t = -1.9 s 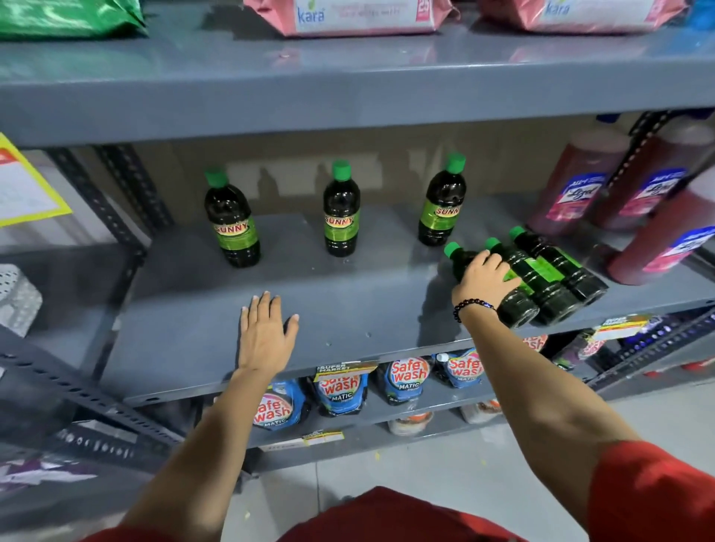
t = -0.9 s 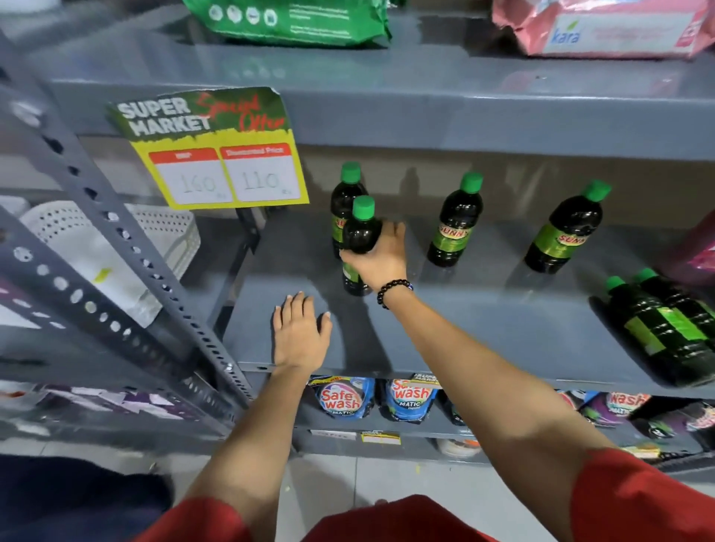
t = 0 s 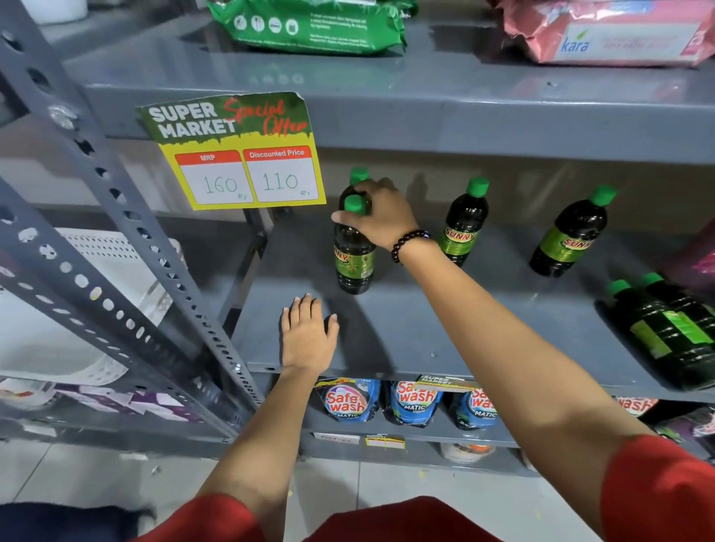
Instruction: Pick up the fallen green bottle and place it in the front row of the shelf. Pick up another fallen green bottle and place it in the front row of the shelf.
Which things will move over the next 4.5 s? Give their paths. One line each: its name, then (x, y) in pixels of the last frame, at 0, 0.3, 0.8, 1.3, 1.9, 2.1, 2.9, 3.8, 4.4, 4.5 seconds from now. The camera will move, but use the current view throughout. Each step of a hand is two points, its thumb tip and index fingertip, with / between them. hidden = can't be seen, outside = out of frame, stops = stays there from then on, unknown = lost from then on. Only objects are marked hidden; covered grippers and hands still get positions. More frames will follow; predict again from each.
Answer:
dark bottle with green cap: (665, 336) (665, 336) (665, 336) (665, 336) (662, 335) (643, 325) (469, 260) (463, 257) stops
left hand: (330, 317)/(314, 299) (330, 316)/(315, 299) (332, 317)/(315, 301) (420, 312)/(403, 294) (434, 313)/(418, 299) (438, 312)/(422, 298) (405, 314)/(390, 296) stops
right hand: (340, 213)/(352, 197) (353, 210)/(348, 190) (354, 213)/(352, 186) (539, 272)/(545, 260) (651, 328)/(680, 319) (619, 327)/(656, 316) (468, 271)/(485, 248) (480, 220)/(476, 203) stops

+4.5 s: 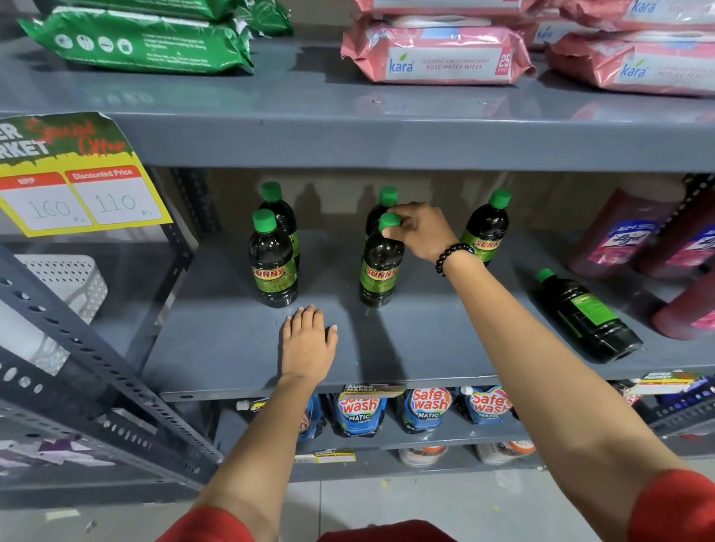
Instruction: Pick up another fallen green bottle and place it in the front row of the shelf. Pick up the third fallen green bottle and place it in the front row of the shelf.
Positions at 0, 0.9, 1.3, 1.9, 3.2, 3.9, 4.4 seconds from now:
dark bottle with green cap: (589, 317) (589, 317) (581, 309) (568, 274) (513, 268) (508, 268) (507, 267)
left hand: (330, 326)/(316, 309) (401, 332)/(390, 316) (444, 329)/(428, 319) (445, 324)/(428, 309) stops
right hand: (386, 232)/(388, 212) (488, 268)/(495, 260) (562, 306)/(597, 288) (539, 271)/(572, 262) (507, 229)/(519, 221) (522, 231)/(505, 213) (511, 241)/(508, 211)

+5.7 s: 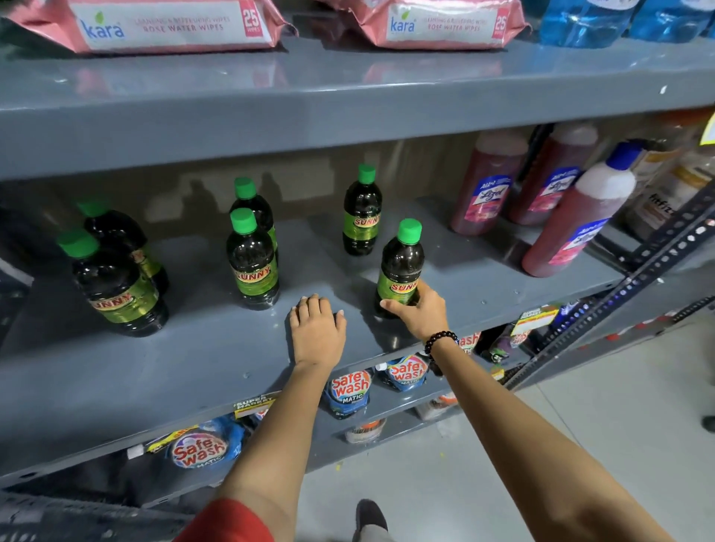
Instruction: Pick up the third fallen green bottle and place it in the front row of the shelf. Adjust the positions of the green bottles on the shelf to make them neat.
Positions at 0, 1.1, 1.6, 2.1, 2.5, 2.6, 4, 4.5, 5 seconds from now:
dark bottle with green cap: (116, 288) (116, 288) (116, 288) (116, 288) (116, 288) (116, 288) (114, 284) (104, 347) (105, 368)
dark bottle with green cap: (254, 264) (254, 264) (253, 259) (261, 285) (272, 321) (271, 324) stops
dark bottle with green cap: (400, 272) (408, 290) stops
left hand: (336, 313)/(321, 304) (232, 354)/(219, 342) (180, 357)/(167, 344) (182, 361)/(168, 350) (183, 361)/(167, 353) (183, 361)/(167, 352) (96, 383)/(77, 374) (94, 387)/(74, 379) (88, 384)/(74, 376)
right hand: (383, 305)/(397, 291) (342, 331)/(363, 326) (225, 287)/(286, 252) (241, 304)/(274, 282) (249, 344)/(286, 310) (248, 347)/(285, 313) (82, 306)/(136, 280) (73, 373)/(121, 346) (63, 402)/(125, 362)

